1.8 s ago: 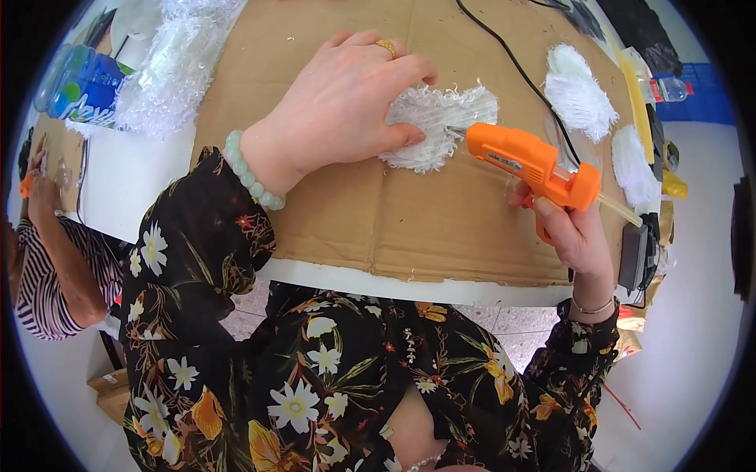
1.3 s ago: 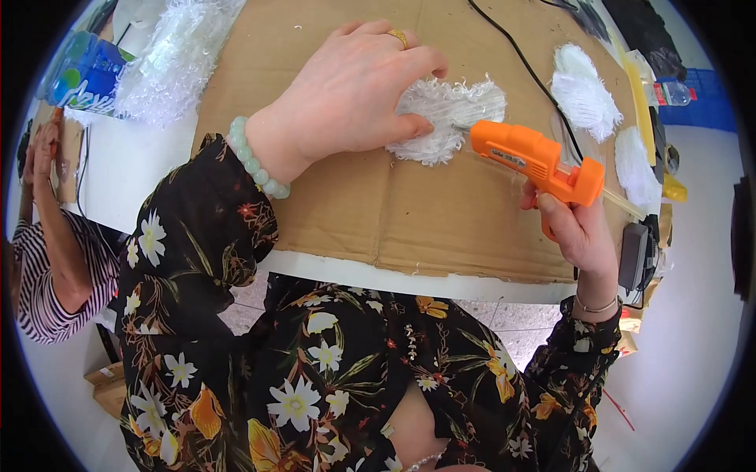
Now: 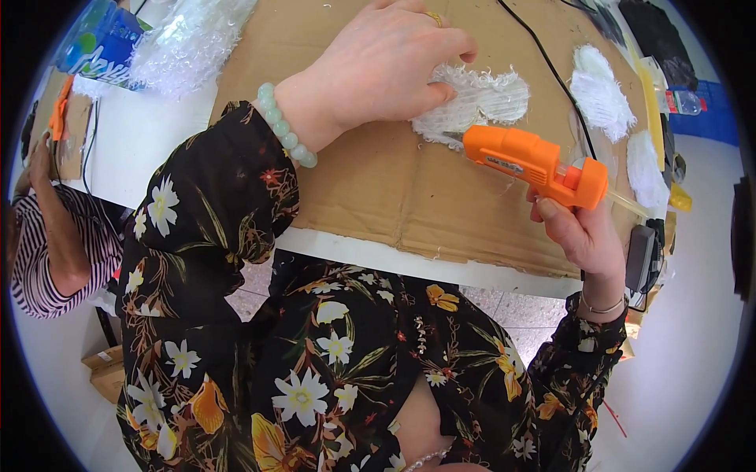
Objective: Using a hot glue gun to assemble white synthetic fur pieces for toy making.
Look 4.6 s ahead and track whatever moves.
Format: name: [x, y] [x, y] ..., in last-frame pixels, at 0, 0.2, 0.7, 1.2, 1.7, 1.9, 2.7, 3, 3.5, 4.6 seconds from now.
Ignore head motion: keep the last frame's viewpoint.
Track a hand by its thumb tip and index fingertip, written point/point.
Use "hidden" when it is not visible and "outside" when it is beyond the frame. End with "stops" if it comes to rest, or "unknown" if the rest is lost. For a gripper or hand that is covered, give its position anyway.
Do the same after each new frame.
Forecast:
orange hot glue gun: [536, 163] [527, 158] [536, 146] [506, 131] [500, 122] [501, 123] [507, 126] [520, 142] [518, 144] [528, 142]
white synthetic fur piece: [468, 104] [463, 103] [463, 97] [467, 87] [467, 79] [467, 80] [468, 79] [467, 94] stops
left hand: [442, 83]/[458, 53] [436, 72]/[454, 49] [435, 69]/[454, 48] stops
right hand: [543, 205]/[534, 188] [536, 200]/[528, 180] [540, 190]/[531, 173] [513, 173]/[510, 156] [507, 166]/[504, 152] [510, 167]/[506, 153] [514, 170]/[512, 155] [525, 186]/[524, 174] [524, 188]/[525, 176] [531, 188]/[533, 174]

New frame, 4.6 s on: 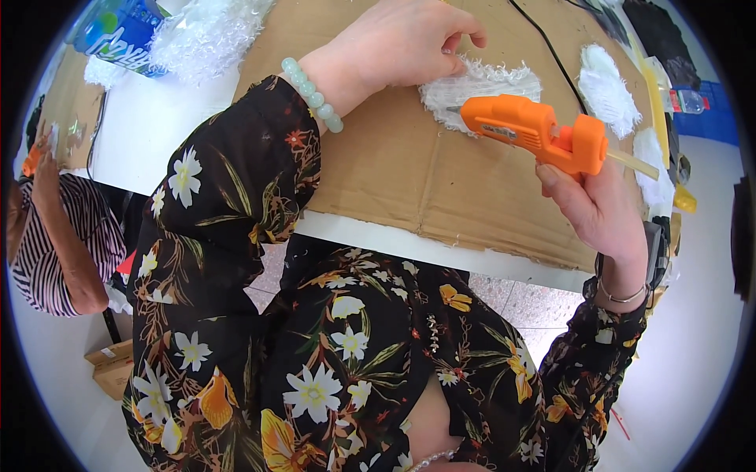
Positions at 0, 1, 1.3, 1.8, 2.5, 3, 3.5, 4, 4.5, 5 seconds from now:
orange hot glue gun: [537, 132] [527, 130] [522, 117] [533, 124] [546, 140] [639, 128] [567, 52] [562, 47] [558, 51] [556, 50]
white synthetic fur piece: [478, 88] [479, 86] [477, 75] [476, 77] [479, 87] [471, 82] [468, 71] [465, 63] stops
left hand: [451, 59]/[465, 42] [451, 58]/[466, 43] [453, 62]/[472, 40] [454, 64]/[471, 43] [456, 63]/[470, 44] [448, 49]/[459, 37] [419, 34]/[434, 13] [388, 67]/[421, 63] [409, 61]/[421, 53] [417, 38]/[435, 8]
right hand: [543, 176]/[544, 164] [537, 174]/[534, 157] [531, 160]/[528, 136] [543, 167]/[538, 142] [549, 181]/[551, 157] [639, 152]/[607, 137] [569, 55]/[535, 45] [563, 47]/[528, 40] [556, 51]/[523, 48] [552, 47]/[522, 47]

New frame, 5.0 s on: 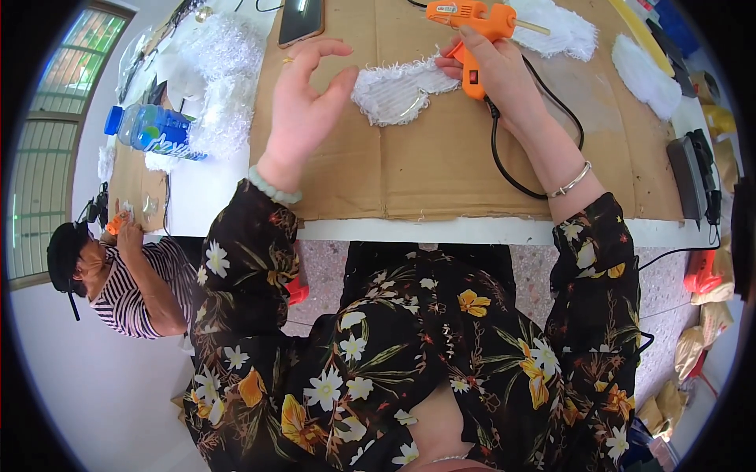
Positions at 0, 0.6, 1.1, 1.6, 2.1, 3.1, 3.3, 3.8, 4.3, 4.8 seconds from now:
orange hot glue gun: [474, 27] [475, 29] [468, 31] [466, 33] [463, 34] [463, 45] [464, 44] [468, 48] [468, 45] [451, 33]
white synthetic fur piece: [402, 90] [403, 91] [401, 91] [404, 88] [399, 80] [407, 78] [404, 78] [406, 82] [407, 78] [405, 108]
left hand: [358, 86]/[352, 58] [381, 111]/[385, 68] [369, 135]/[374, 128] [380, 125]/[382, 124] [369, 97]/[367, 93] [373, 87]/[373, 78] [356, 74]/[357, 60] [330, 70]/[335, 58] [375, 112]/[385, 102] [383, 152]/[388, 144]
right hand: [463, 28]/[451, 44] [463, 30]/[451, 47] [457, 32]/[446, 51] [454, 36]/[443, 56] [450, 38]/[443, 57] [447, 55]/[446, 74] [448, 54]/[446, 74] [453, 57]/[450, 72] [454, 54]/[450, 68] [435, 44]/[427, 51]

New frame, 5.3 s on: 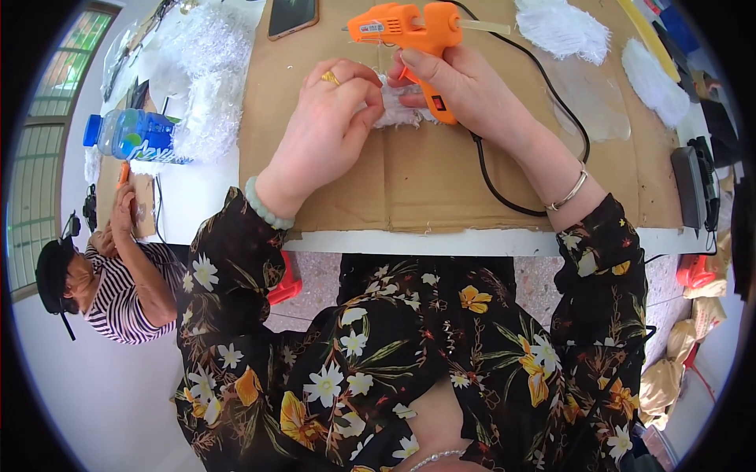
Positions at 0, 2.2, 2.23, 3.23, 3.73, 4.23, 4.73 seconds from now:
orange hot glue gun: [413, 33] [420, 32] [422, 32] [463, 23] [450, 35] [461, 27] [468, 27]
white synthetic fur piece: [396, 106] [393, 103] [396, 103] [397, 96] [392, 86] [389, 76] [399, 71]
left hand: [372, 112]/[373, 106] [388, 127]/[393, 114] [388, 126]/[392, 115] [392, 96]/[386, 51] [391, 90]/[392, 51] [326, 19]/[333, 6] [405, 162]/[403, 107]
right hand: [406, 49]/[394, 59] [412, 39]/[396, 62] [411, 40]/[395, 63] [455, 22]/[427, 31] [444, 39]/[424, 49] [458, 28]/[437, 42] [466, 26]/[443, 43]

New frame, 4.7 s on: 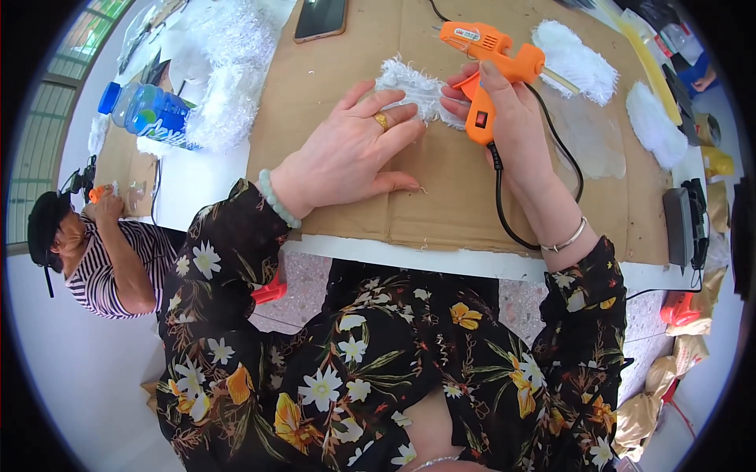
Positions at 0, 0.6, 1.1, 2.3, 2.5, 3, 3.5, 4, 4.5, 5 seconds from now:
orange hot glue gun: [491, 59] [505, 54] [524, 44] [546, 118] [541, 115] [544, 118] [541, 116] [547, 121] [554, 129] [553, 143]
white synthetic fur piece: [422, 93] [425, 96] [435, 93] [421, 127] [446, 119] [453, 109] [454, 110] [455, 109] [455, 108] [452, 103]
left hand: [413, 180]/[419, 127] [349, 105]/[352, 76] [406, 137]/[405, 111] [440, 96]/[436, 70] [446, 156]/[447, 117] [456, 182]/[456, 132] [456, 190]/[460, 133] [456, 184]/[458, 135] [451, 183]/[456, 136] [448, 153]/[444, 134]
right hand: [490, 59]/[465, 71] [506, 53]/[484, 64] [524, 47]/[497, 52] [553, 142]/[535, 138] [546, 142]/[531, 134] [550, 145]/[538, 139] [546, 142]/[539, 140] [555, 147]/[550, 145] [561, 154]/[557, 157] [560, 175]/[562, 175]

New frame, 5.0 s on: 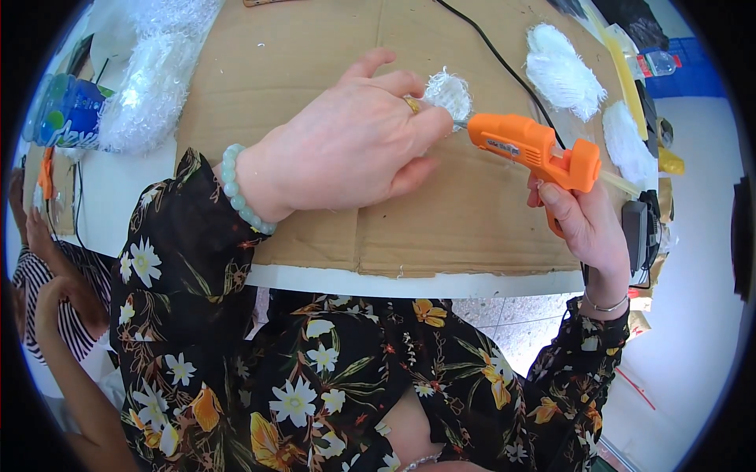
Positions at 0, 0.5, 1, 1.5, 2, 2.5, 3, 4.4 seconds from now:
orange hot glue gun: [535, 151] [523, 154] [524, 149] [577, 125] [569, 131] [542, 132] [576, 132] [574, 131]
white synthetic fur piece: [444, 100] [425, 132] [425, 129] [404, 124] [385, 117] [392, 119] [386, 138] [380, 129]
left hand: [422, 153]/[422, 132] [407, 111]/[436, 101] [408, 103]/[439, 96] [398, 76]/[431, 61] [424, 60]/[457, 55] [430, 65]/[462, 59] [395, 91]/[428, 97] [385, 71]/[439, 67]
right hand: [542, 189]/[536, 182] [530, 193]/[528, 185] [532, 189]/[531, 179] [598, 148]/[556, 148] [592, 148]/[554, 155] [554, 157]/[523, 157] [596, 153]/[554, 149] [591, 151]/[552, 150]

